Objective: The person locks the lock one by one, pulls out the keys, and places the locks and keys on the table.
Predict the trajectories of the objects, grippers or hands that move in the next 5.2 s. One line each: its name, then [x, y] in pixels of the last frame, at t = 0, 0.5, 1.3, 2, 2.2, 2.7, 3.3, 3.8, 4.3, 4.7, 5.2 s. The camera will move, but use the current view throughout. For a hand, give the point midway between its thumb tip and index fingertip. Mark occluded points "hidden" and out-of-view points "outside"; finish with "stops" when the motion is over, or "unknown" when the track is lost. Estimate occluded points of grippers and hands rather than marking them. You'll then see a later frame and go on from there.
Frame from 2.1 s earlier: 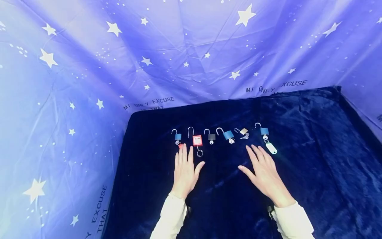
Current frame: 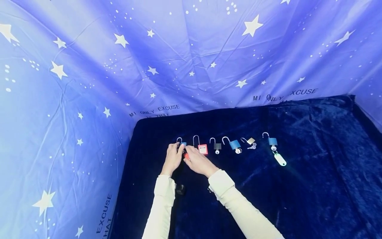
small blue padlock: [183, 144] [183, 145] [182, 146] [184, 148] [184, 148] [186, 150] [186, 151] stops
key with orange-red tag: [186, 155] [186, 154] [183, 154] [188, 160] [186, 160] [188, 162] [188, 164] stops

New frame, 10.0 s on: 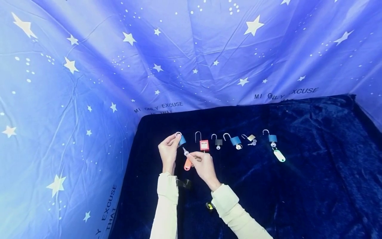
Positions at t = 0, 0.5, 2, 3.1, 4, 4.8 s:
key with orange-red tag: [187, 161] [189, 163] [188, 172] stops
left hand: [185, 134] [185, 134] [189, 141] [188, 143] [188, 137] [199, 140]
right hand: [192, 156] [192, 159] [191, 169] [192, 169] [200, 152] [210, 145]

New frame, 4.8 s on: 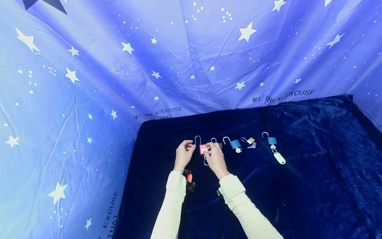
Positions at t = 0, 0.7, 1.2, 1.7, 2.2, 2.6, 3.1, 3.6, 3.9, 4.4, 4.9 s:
left hand: [199, 144] [204, 148] [207, 149] [207, 148] [206, 147] [205, 146] [204, 144] [205, 144] [206, 146] [203, 142] [200, 134]

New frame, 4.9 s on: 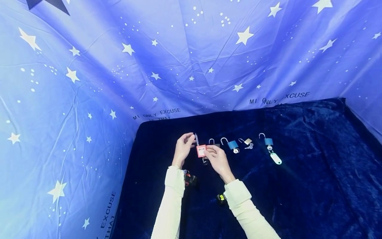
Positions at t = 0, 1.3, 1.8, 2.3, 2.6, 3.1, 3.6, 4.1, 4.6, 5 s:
left hand: [198, 135] [201, 134] [202, 134] [204, 137] [205, 139] [206, 141] [204, 137] stops
right hand: [209, 149] [208, 150] [208, 150] [209, 150] [209, 150] [209, 149] [206, 155] stops

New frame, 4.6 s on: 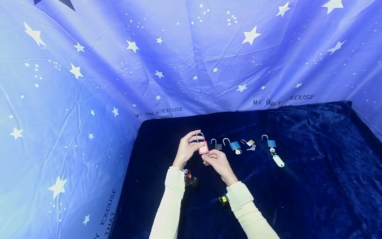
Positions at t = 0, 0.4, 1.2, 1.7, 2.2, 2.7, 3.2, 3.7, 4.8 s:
red padlock with white label: [204, 148] [201, 147] [200, 146] [199, 146] [197, 145] [199, 145] [197, 143] [198, 146] [199, 151]
silver key on ring: [205, 158] [204, 158] [202, 156] [202, 156] [200, 155] [202, 156] [203, 158] [202, 161] [202, 165]
left hand: [207, 137] [205, 137] [203, 136] [203, 135] [200, 134] [202, 134] [200, 133] [201, 135] [202, 139]
right hand: [209, 157] [207, 156] [205, 156] [205, 155] [203, 154] [206, 156] [208, 160] [207, 163] [206, 167]

